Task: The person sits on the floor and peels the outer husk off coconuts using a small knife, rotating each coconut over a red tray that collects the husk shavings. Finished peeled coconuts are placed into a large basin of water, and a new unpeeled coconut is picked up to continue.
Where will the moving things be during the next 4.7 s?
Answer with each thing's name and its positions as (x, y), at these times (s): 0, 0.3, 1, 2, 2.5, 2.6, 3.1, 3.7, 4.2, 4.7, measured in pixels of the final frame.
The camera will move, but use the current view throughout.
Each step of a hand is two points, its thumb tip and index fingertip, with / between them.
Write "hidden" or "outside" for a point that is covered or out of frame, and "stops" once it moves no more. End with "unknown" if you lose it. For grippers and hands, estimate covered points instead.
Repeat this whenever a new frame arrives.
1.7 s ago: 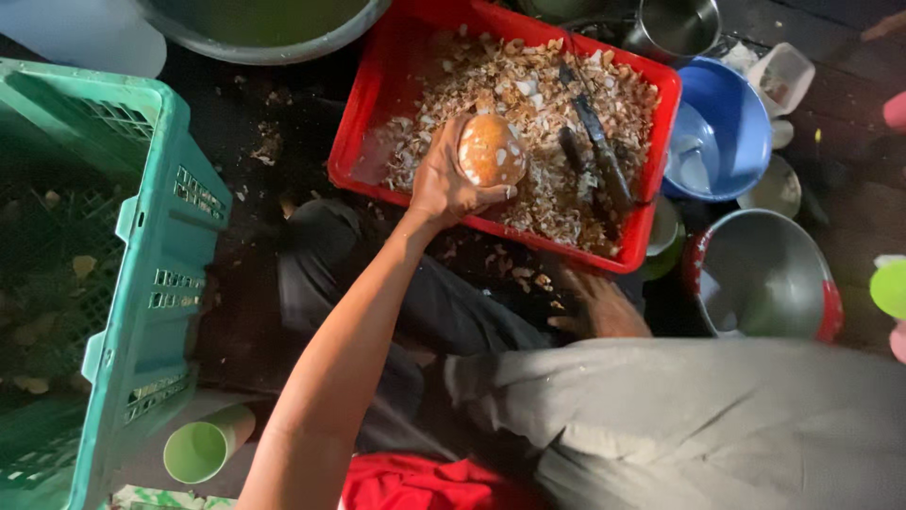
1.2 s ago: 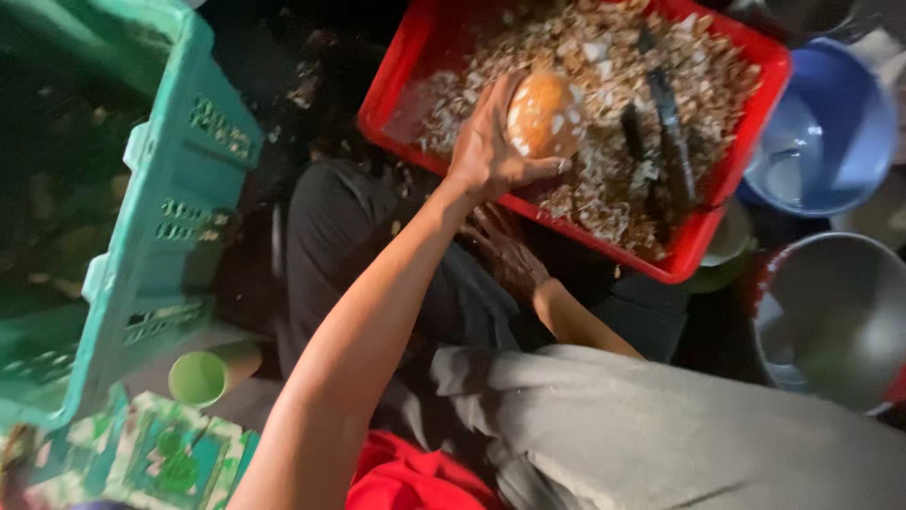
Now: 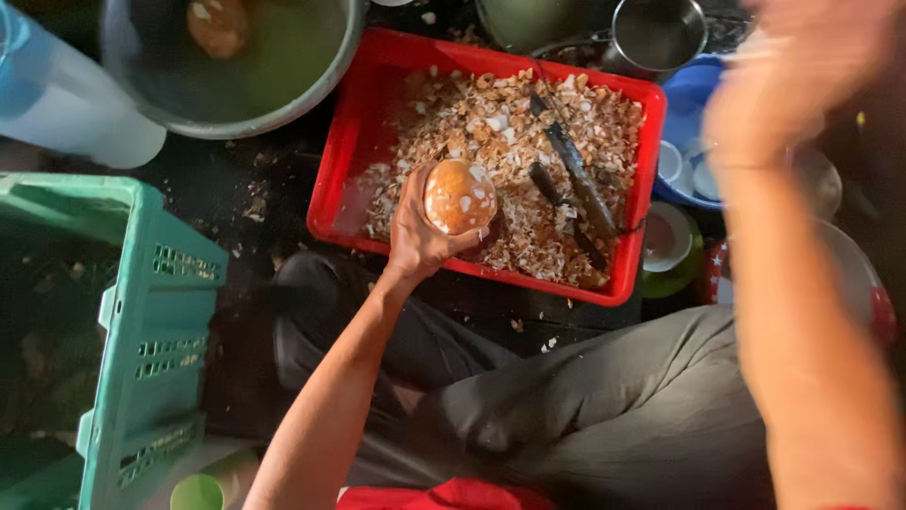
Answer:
brown and white coconut: (459, 197) (458, 199) (460, 211) (460, 210) (447, 212) (450, 217) (455, 213) (465, 222) stops
small dark peeling knife: (546, 186) (546, 186) (567, 178) (494, 162) (469, 180) (469, 181) (471, 185) (473, 189) (494, 200) (470, 175)
left hand: (487, 230)/(437, 163) (482, 234)/(435, 166) (478, 256)/(435, 168) (482, 251)/(436, 170) (477, 240)/(456, 180) (478, 239)/(457, 179) (487, 246)/(444, 182) (479, 248)/(438, 178) (475, 253)/(450, 180) (470, 269)/(454, 186)
right hand: (738, 33)/(762, 4) (574, 179)/(578, 173) (579, 215)/(596, 173) (502, 197)/(498, 194) (444, 202)/(447, 189) (457, 196)/(461, 184) (486, 202)/(485, 195) (469, 212)/(465, 200) (493, 210)/(488, 208) (469, 197)/(468, 198)

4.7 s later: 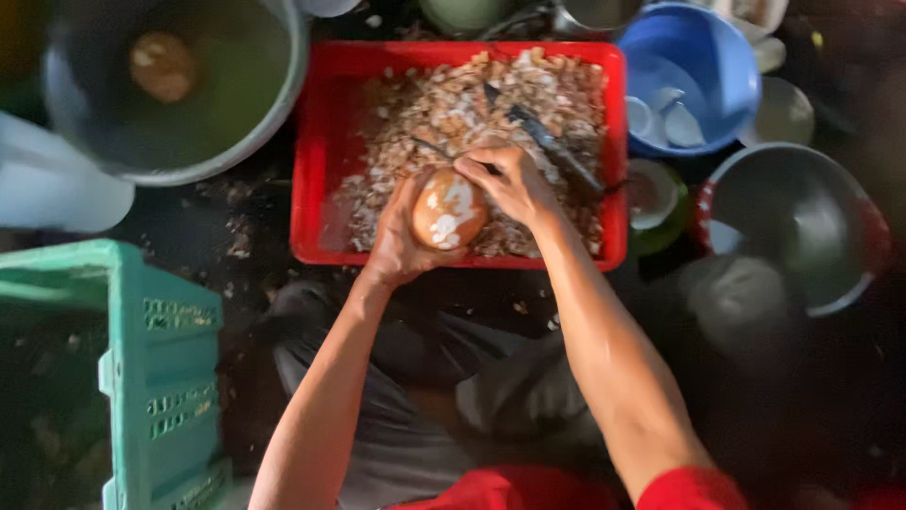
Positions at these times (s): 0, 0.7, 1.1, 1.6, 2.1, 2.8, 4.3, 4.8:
brown and white coconut: (449, 210) (444, 203) (433, 211) (449, 209) (445, 209) (440, 205) (445, 206) (443, 187)
small dark peeling knife: (446, 154) (457, 159) (393, 218) (428, 185) (458, 156) (418, 178) (447, 151) (468, 163)
left hand: (465, 249)/(432, 169) (470, 240)/(426, 171) (472, 242)/(418, 173) (477, 250)/(433, 168) (471, 247)/(430, 171) (477, 232)/(436, 177) (469, 242)/(436, 172) (481, 219)/(410, 159)
right hand: (450, 176)/(449, 179) (479, 187)/(473, 180) (423, 218)/(426, 210) (471, 204)/(468, 207) (472, 181)/(466, 178) (440, 198)/(439, 178) (455, 170)/(456, 165) (478, 184)/(478, 181)

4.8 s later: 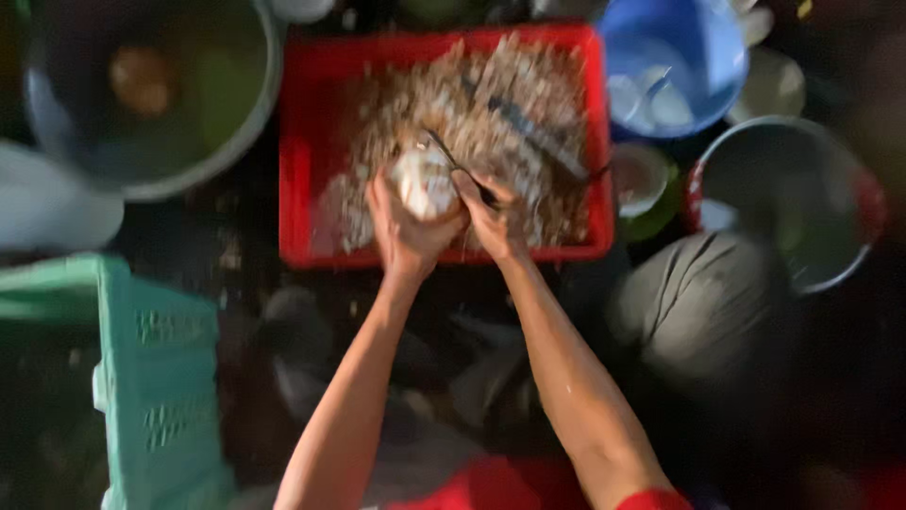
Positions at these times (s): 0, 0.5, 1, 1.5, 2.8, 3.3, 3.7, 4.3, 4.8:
small dark peeling knife: (452, 160) (388, 171) (459, 171) (458, 179) (395, 165) (448, 146) (438, 162) (413, 163) (440, 155)
left hand: (467, 214)/(392, 158) (459, 212)/(405, 158) (465, 219)/(396, 156) (446, 205)/(406, 140) (443, 197)/(395, 155) (448, 205)/(377, 163) (444, 209)/(398, 149) (433, 187)/(383, 148) (446, 214)/(396, 150)
right hand: (462, 180)/(462, 177) (420, 187)/(422, 186) (470, 174)/(461, 162) (441, 174)/(439, 174) (425, 165)/(424, 157) (464, 161)/(459, 145) (440, 176)/(441, 161) (431, 173)/(430, 168) (450, 161)/(445, 151)

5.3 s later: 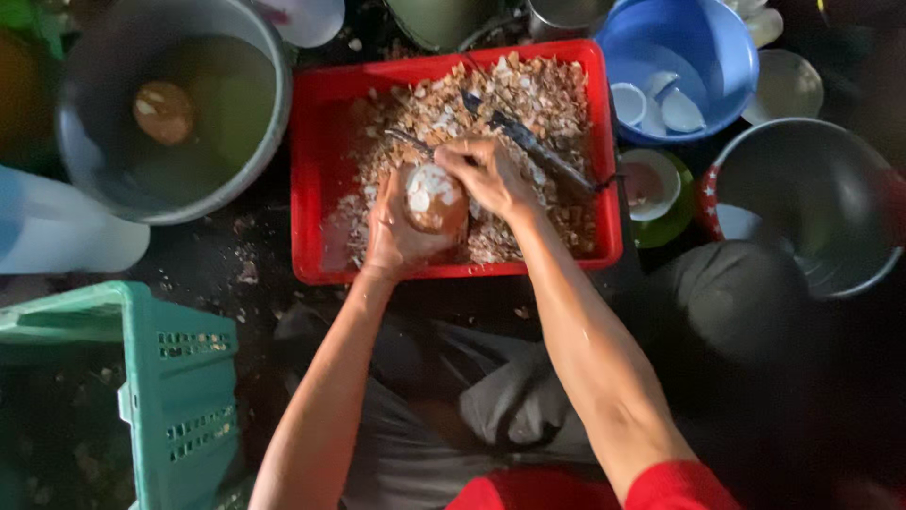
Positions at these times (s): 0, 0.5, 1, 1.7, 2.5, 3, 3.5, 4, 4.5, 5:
brown and white coconut: (435, 200) (425, 196) (402, 210) (421, 198) (419, 199) (416, 201) (414, 198) (421, 210) (422, 214) (410, 211)
small dark peeling knife: (422, 147) (443, 164) (358, 185) (443, 164) (430, 162) (423, 161) (424, 165) (425, 169) (426, 173) (425, 178)
left hand: (460, 228)/(416, 167) (461, 219)/(382, 158) (413, 184)/(395, 163) (451, 222)/(388, 174) (443, 208)/(404, 163) (447, 220)/(406, 171) (439, 225)/(404, 179) (442, 237)/(402, 178) (444, 235)/(397, 178) (440, 222)/(388, 180)
right hand: (428, 166)/(432, 161) (461, 177)/(454, 174) (393, 192)/(392, 182) (447, 180)/(442, 169) (445, 182)/(450, 182) (448, 183)/(445, 177) (442, 179)/(437, 180) (447, 198)/(441, 200) (433, 196)/(430, 201) (422, 222)/(423, 216)

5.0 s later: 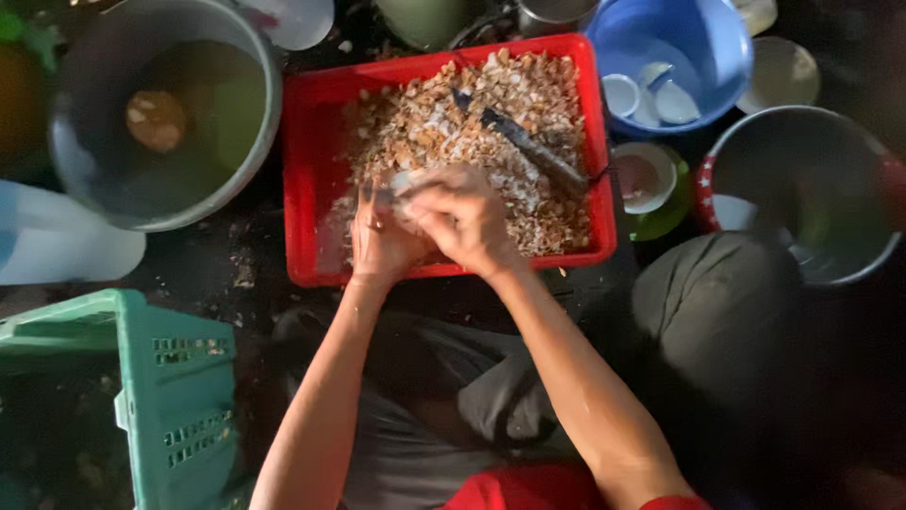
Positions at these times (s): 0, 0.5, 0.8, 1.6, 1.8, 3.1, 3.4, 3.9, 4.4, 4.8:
small dark peeling knife: (426, 172) (425, 178) (390, 175) (431, 183) (371, 200) (408, 186) (461, 147) (406, 174) (417, 169) (408, 170)
left hand: (442, 216)/(389, 175) (447, 229)/(398, 188) (439, 235)/(399, 173) (444, 221)/(395, 184) (374, 196)/(394, 173) (439, 225)/(402, 180) (441, 233)/(399, 177) (442, 212)/(398, 171) stops
right hand: (425, 215)/(425, 209) (437, 196)/(434, 184) (422, 180)/(416, 176) (444, 188)/(440, 180) (410, 201)/(407, 187) (432, 194)/(433, 182) (470, 176)/(462, 168) (432, 186)/(439, 178) (436, 187)/(435, 183) (418, 187)/(415, 184)

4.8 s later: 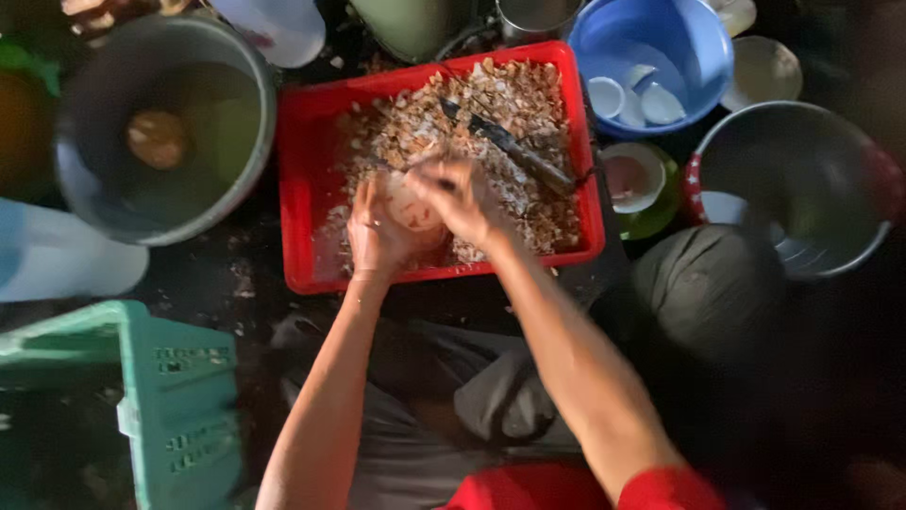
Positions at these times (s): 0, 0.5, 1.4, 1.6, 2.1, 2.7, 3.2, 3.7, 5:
brown and white coconut: (413, 205) (410, 209) (405, 213) (413, 205) (415, 215) (412, 207) (410, 204) (411, 186) (407, 171)
small dark peeling knife: (398, 169) (463, 143) (400, 184) (427, 180) (444, 165) (422, 172) (429, 168) (391, 135) (418, 132)
left hand: (429, 214)/(383, 170) (433, 227)/(373, 161) (434, 212)/(378, 168) (436, 218)/(386, 169) (438, 235)/(378, 188) (437, 218)/(379, 175) (435, 223)/(380, 162) (434, 210)/(376, 155) (427, 191)/(368, 134)
right hand: (408, 184)/(406, 182) (470, 170)/(466, 164) (420, 192)/(415, 183) (430, 187)/(427, 183) (457, 182)/(447, 178) (432, 184)/(432, 182) (441, 190)/(441, 188) (410, 155)/(417, 162) (419, 151)/(419, 140)

